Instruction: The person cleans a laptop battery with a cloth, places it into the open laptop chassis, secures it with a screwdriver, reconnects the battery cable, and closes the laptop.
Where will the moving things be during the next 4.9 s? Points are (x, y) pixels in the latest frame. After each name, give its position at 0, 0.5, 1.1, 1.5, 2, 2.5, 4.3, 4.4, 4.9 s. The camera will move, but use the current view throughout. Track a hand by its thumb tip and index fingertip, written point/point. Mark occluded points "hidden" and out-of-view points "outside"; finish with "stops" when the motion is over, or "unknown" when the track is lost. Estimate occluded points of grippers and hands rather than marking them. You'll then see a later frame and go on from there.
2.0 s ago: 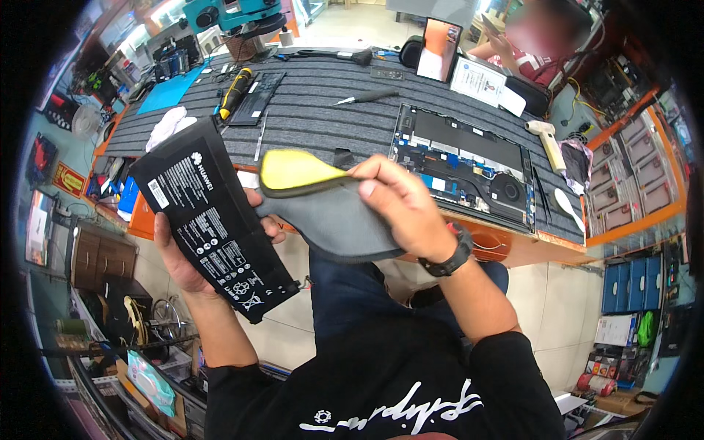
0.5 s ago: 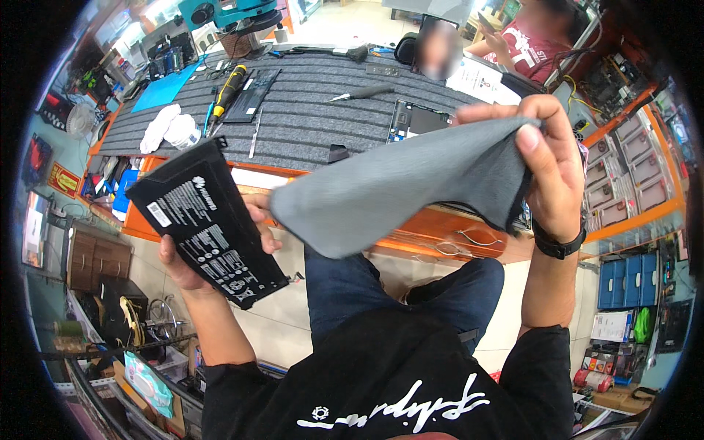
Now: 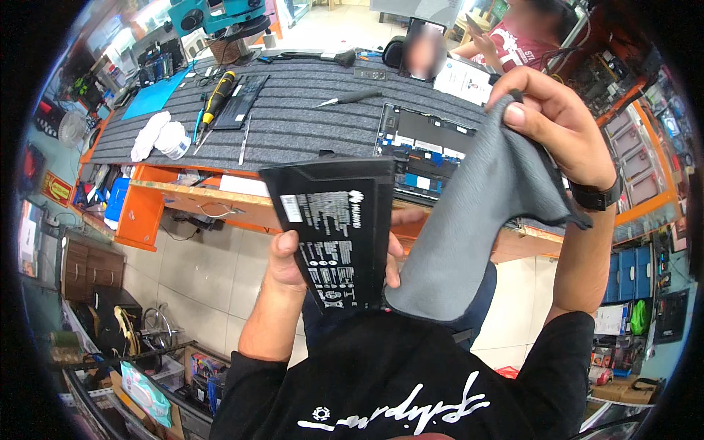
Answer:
black Huawei laptop battery: (336, 236) (383, 234) (363, 220) (347, 227) (296, 155) (252, 145) (189, 248) (188, 249) (172, 216)
gray and yellow microfiber cloth: (484, 209) (490, 186) (435, 214) (432, 259) (338, 219) (275, 223) (309, 209) (297, 208) (182, 117)
left hand: (280, 237)/(392, 200) (348, 231)/(427, 217) (306, 177)/(375, 161) (268, 196)/(343, 170) (263, 190)/(350, 139) (191, 178)/(279, 103) (131, 254)/(155, 195) (131, 254)/(154, 195) (127, 223)/(156, 169)
right hand: (506, 115)/(492, 107) (492, 113)/(487, 109) (437, 294)/(448, 250) (473, 251)/(441, 212) (323, 275)/(311, 188) (283, 299)/(244, 192) (343, 184)/(318, 177) (321, 183)/(303, 173) (182, 118)/(184, 104)

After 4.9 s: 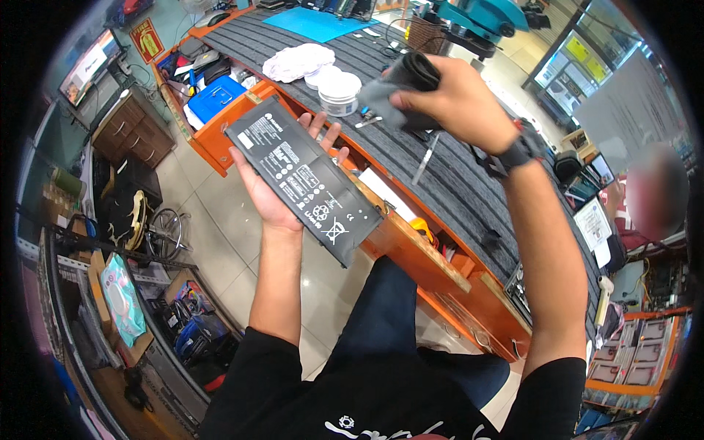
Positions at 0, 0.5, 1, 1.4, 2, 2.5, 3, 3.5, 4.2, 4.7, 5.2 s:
black Huawei laptop battery: (303, 179) (304, 166) (301, 167) (303, 169) (485, 258) (542, 268) (558, 246) (554, 204) (535, 220) (520, 223) (511, 261)
gray and yellow microfiber cloth: (398, 90) (345, 87) (348, 72) (464, 175) (520, 319) (523, 332) (538, 312) (550, 287) (563, 259) (534, 279) (523, 304)
left hand: (235, 147)/(314, 113) (237, 138)/(310, 105) (235, 140)/(306, 107) (219, 178)/(300, 100) (373, 248)/(532, 174) (492, 253)/(581, 225) (530, 256)/(587, 225) (510, 235)/(553, 209) (474, 223)/(570, 211) (472, 216)/(553, 185) (440, 298)/(546, 168)
right hand: (402, 94)/(407, 78) (354, 85)/(335, 73) (355, 78)/(338, 64) (464, 178)/(444, 142) (507, 326)/(520, 296) (506, 338)/(532, 308) (510, 328)/(548, 285) (515, 313)/(555, 252) (508, 286)/(557, 221) (472, 316)/(526, 257) (474, 337)/(526, 277)

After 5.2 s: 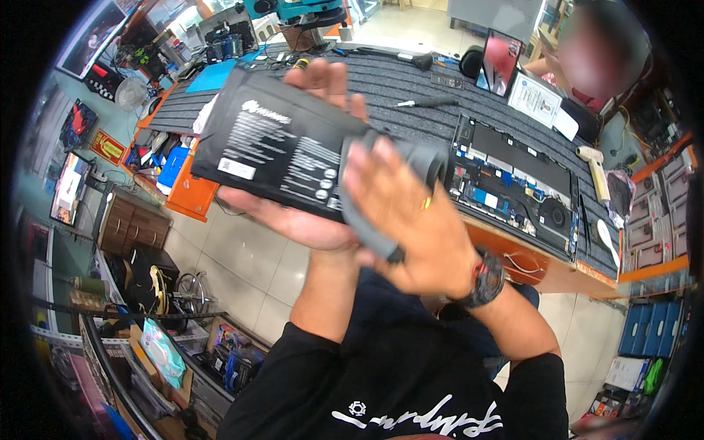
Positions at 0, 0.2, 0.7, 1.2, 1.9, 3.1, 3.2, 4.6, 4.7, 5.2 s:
black Huawei laptop battery: (308, 157) (289, 137) (298, 166) (320, 165) (312, 150) (391, 136) (419, 115) (415, 229) (401, 170) (390, 169)
gray and yellow microfiber cloth: (385, 192) (359, 172) (395, 236) (398, 226) (393, 148) (464, 213) (531, 191) (419, 123) (412, 130) (425, 93)
left hand: (231, 203)/(308, 77) (239, 201)/(320, 82) (191, 214)/(243, 90) (197, 205)/(261, 85) (268, 175)/(338, 90) (242, 108)/(336, 68) (255, 130)/(330, 72) (341, 126)/(407, 84) (345, 132)/(398, 91) (312, 123)/(389, 76)
right hand: (359, 247)/(347, 163) (320, 241)/(317, 143) (359, 286)/(357, 206) (368, 283)/(363, 207) (344, 232)/(342, 128) (441, 216)/(442, 172) (504, 175)/(478, 151) (379, 190)/(387, 96) (370, 199)/(375, 107) (373, 158)/(389, 71)

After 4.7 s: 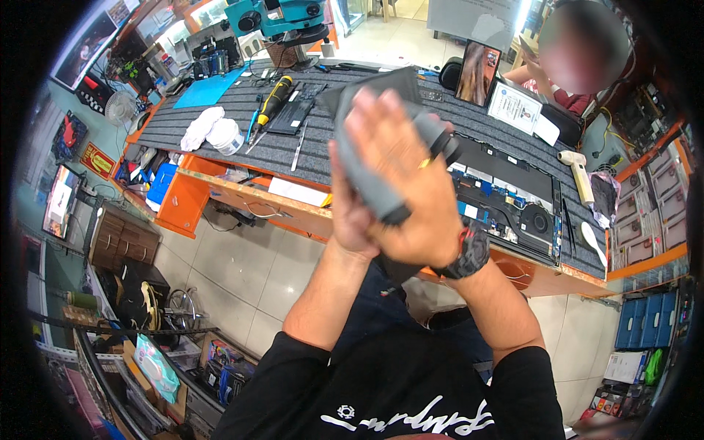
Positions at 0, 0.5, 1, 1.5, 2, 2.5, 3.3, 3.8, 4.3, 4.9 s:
black Huawei laptop battery: (380, 187) (368, 187) (382, 220) (370, 201) (380, 207) (381, 189) (381, 188) (383, 184) (349, 133) (337, 107)
gray and yellow microfiber cloth: (387, 148) (401, 111) (381, 128) (378, 138) (374, 129) (409, 135) (404, 173) (409, 141) (370, 195) (361, 166)
left hand: (323, 152)/(376, 108) (292, 143)/(365, 95) (304, 136)/(368, 98) (303, 128)/(354, 95) (319, 128)/(366, 98) (330, 137)/(387, 113) (320, 130)/(396, 111) (312, 128)/(382, 103) (301, 123)/(367, 89) (280, 125)/(361, 89)
right hand: (348, 217)/(351, 127) (351, 177)/(365, 90) (369, 192)/(341, 116) (358, 175)/(343, 101) (359, 160)/(351, 95) (416, 172)/(385, 108) (415, 215)/(371, 162) (395, 205)/(370, 131) (350, 226)/(336, 161) (346, 236)/(331, 150)

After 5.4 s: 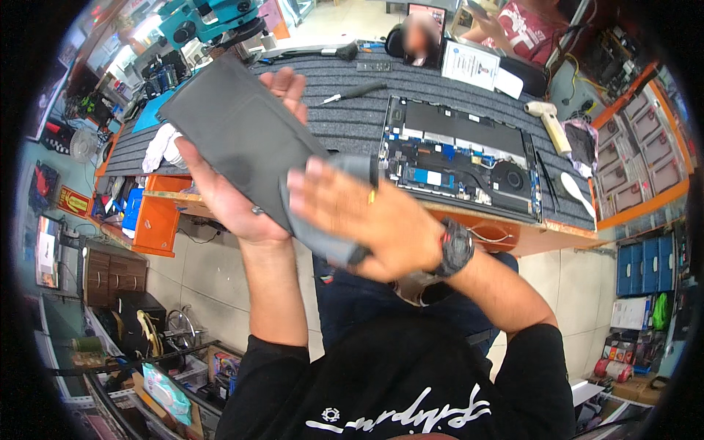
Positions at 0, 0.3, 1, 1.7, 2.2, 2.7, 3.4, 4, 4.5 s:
black Huawei laptop battery: (264, 154) (274, 153) (263, 169) (282, 121) (267, 143) (286, 137) (302, 149) (307, 143) (314, 113)
gray and yellow microfiber cloth: (330, 209) (335, 220) (355, 195) (324, 194) (346, 200) (335, 174) (354, 181) (407, 198) (336, 170)
left hand: (183, 139)/(273, 76) (189, 135)/(275, 79) (197, 178)/(277, 96) (224, 156)/(297, 82) (201, 149)/(264, 78) (218, 132)/(296, 77) (235, 122)/(314, 79) (238, 125)/(319, 83) (264, 143)/(320, 110)
right hand: (335, 251)/(292, 187) (340, 264)/(302, 208) (347, 246)/(320, 190) (317, 232)/(284, 172) (350, 232)/(312, 196) (347, 198)/(313, 173) (356, 225)/(321, 193) (408, 169)/(364, 174) (337, 141)/(337, 114)

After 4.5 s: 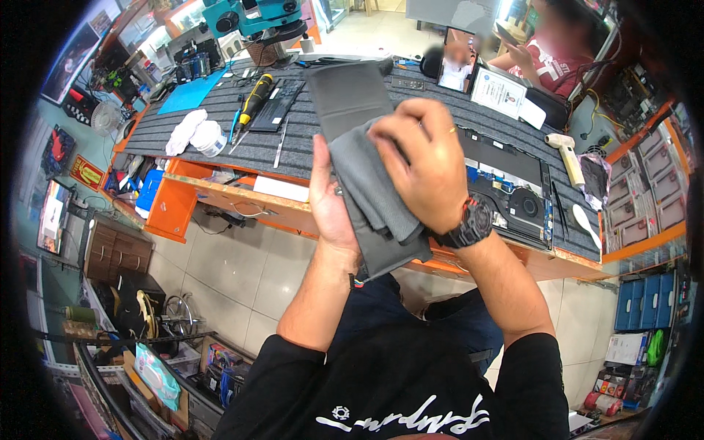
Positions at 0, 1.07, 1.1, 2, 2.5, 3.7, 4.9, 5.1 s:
black Huawei laptop battery: (357, 121) (366, 109) (364, 106) (378, 244) (384, 263) (335, 132) (359, 221) (362, 223)
gray and yellow microfiber cloth: (374, 178) (373, 160) (369, 157) (390, 121) (375, 113) (405, 235) (350, 92) (355, 93)
left hand: (305, 143)/(364, 119) (311, 129)/(371, 99) (310, 132)/(369, 102) (323, 163)/(364, 133) (316, 165)/(343, 135) (249, 124)/(324, 65) (291, 145)/(351, 113) (291, 151)/(353, 114)
right hand: (378, 151)/(382, 126) (357, 225)/(340, 159) (359, 223)/(338, 158) (343, 185)/(362, 91) (326, 181)/(341, 83) (440, 178)/(422, 172) (309, 157)/(302, 60) (320, 155)/(301, 75)

